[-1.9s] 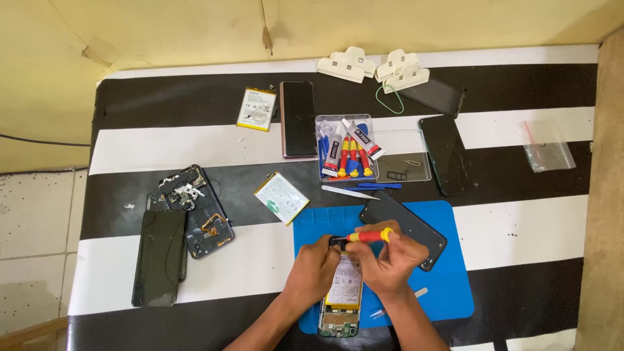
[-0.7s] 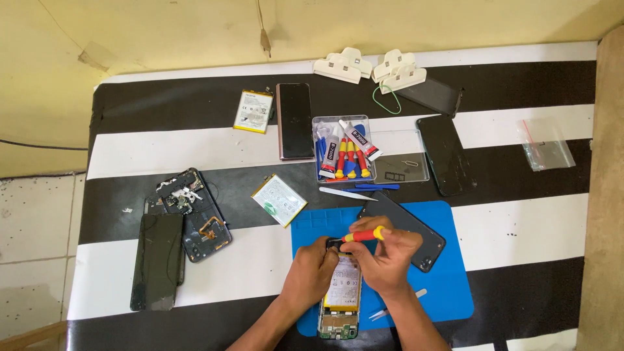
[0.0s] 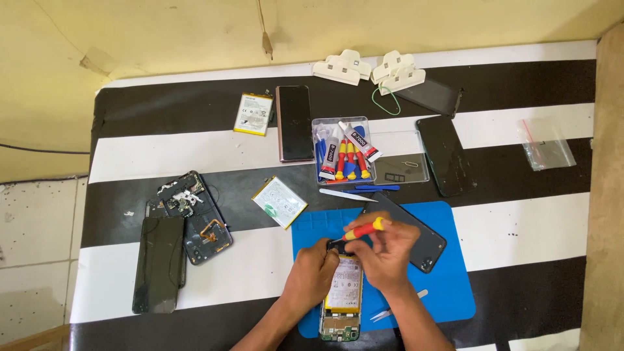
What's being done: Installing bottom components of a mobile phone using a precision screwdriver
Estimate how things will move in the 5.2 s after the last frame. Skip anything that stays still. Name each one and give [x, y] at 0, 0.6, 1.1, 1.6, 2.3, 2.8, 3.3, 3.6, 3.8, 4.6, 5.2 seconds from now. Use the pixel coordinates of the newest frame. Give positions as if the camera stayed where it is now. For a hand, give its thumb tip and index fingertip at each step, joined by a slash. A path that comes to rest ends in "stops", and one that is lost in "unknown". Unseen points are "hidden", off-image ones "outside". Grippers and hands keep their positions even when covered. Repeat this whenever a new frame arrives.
red and yellow precision screwdriver: [361, 231] [361, 237] [355, 236] [353, 236] [348, 250] [461, 230] [446, 227] [453, 230] [443, 231] [391, 224] [389, 223]
left hand: [334, 250]/[331, 263] [336, 249]/[333, 262] [335, 249]/[332, 262] [336, 251]/[329, 264] [332, 249]/[330, 258] [343, 251]/[333, 260] [344, 250]/[332, 261] [344, 251]/[335, 258] [348, 254]/[339, 254] [346, 253]/[342, 247] [346, 252]/[341, 246]
right hand: [346, 244]/[382, 225] [341, 247]/[349, 241] [348, 241]/[372, 235] [351, 236]/[371, 237] [339, 252]/[351, 247] [438, 230]/[486, 225] [426, 229]/[467, 222] [428, 230]/[478, 224] [422, 232]/[472, 224] [374, 229]/[412, 211] [372, 229]/[409, 209]

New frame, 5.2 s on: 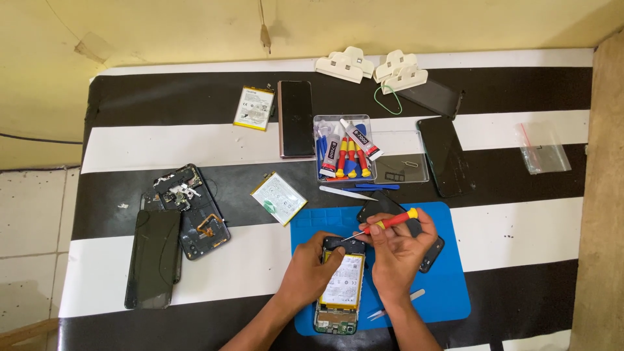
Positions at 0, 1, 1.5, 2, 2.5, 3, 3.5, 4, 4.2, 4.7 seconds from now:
red and yellow precision screwdriver: [390, 221] [388, 222] [389, 222] [372, 242] [371, 242] [372, 234] [360, 235] [365, 232] stops
left hand: [346, 250]/[340, 244] [342, 249]/[339, 246] [342, 249]/[339, 247] [340, 248]/[335, 251] stops
right hand: [373, 228]/[410, 208] [371, 227]/[408, 211] [372, 228]/[408, 211] [352, 245]/[391, 250] [370, 251]/[392, 246] [353, 244]/[396, 232] [358, 239]/[375, 232] [346, 240]/[384, 228] [361, 244]/[380, 225] [364, 240]/[384, 220]

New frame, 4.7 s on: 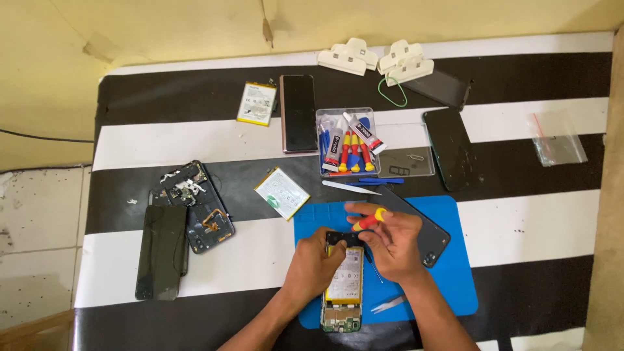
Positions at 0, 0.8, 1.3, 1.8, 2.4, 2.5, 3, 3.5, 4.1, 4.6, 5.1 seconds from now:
red and yellow precision screwdriver: [367, 222] [364, 221] [366, 219] [364, 222] [457, 210] [453, 209] [440, 209] [425, 203] [413, 227] [396, 230] [392, 231]
right hand: [364, 234]/[383, 214] [359, 226]/[379, 214] [358, 224]/[380, 210] [358, 230]/[373, 219] [441, 213]/[480, 200] [438, 215]/[472, 201] [421, 213]/[461, 200] [409, 208]/[444, 197] [397, 229]/[437, 226] [382, 236]/[418, 232] [377, 236]/[412, 231]

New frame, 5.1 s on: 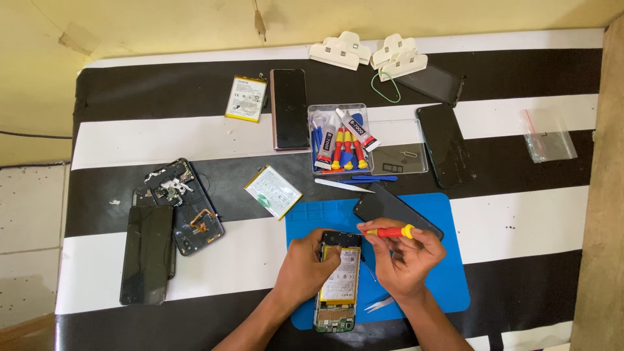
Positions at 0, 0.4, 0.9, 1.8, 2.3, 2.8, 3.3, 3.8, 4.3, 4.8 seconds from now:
red and yellow precision screwdriver: [386, 232] [395, 234] [400, 227] [397, 226] [394, 223] stops
right hand: [370, 237]/[407, 232] [381, 235]/[419, 233] [386, 233]/[426, 217] [381, 231]/[421, 218] [380, 229]/[418, 213] [378, 229]/[416, 213] [377, 229]/[415, 213] stops

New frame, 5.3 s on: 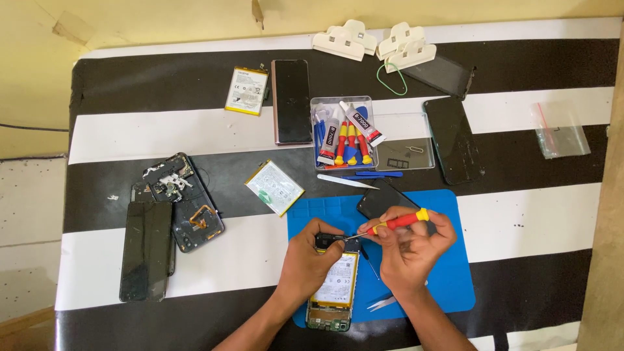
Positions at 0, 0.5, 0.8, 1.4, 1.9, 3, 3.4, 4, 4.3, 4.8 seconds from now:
red and yellow precision screwdriver: [396, 223] [395, 235] [392, 244] [380, 260] [384, 259] [389, 247] [387, 248] [389, 246] [386, 244] [390, 232]
right hand: [380, 228]/[421, 212] [378, 237]/[422, 231] [373, 245]/[417, 246] [361, 260]/[398, 271] [367, 259]/[400, 259] [374, 248]/[415, 250] [373, 249]/[413, 251] [376, 245]/[414, 248] [370, 246]/[410, 247] [376, 234]/[414, 229]

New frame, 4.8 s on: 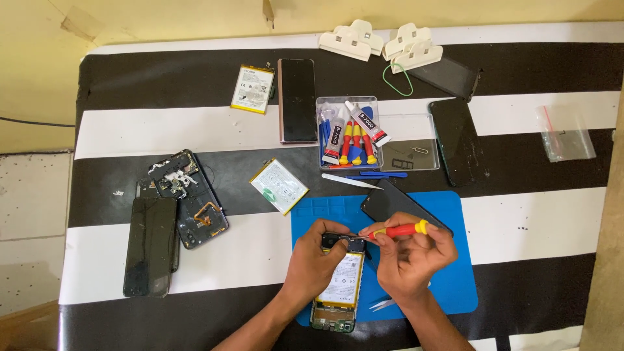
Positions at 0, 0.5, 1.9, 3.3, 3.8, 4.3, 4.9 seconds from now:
red and yellow precision screwdriver: [396, 231] [377, 247] [363, 228] [356, 224] [366, 228] stops
left hand: [345, 240]/[346, 234] [344, 240]/[343, 233] [339, 235]/[332, 220] stops
right hand: [381, 233]/[420, 229] [371, 252]/[397, 247] [348, 245]/[373, 222] [356, 226]/[349, 227] [361, 235]/[377, 222] [363, 236]/[377, 221] [356, 237]/[382, 217]

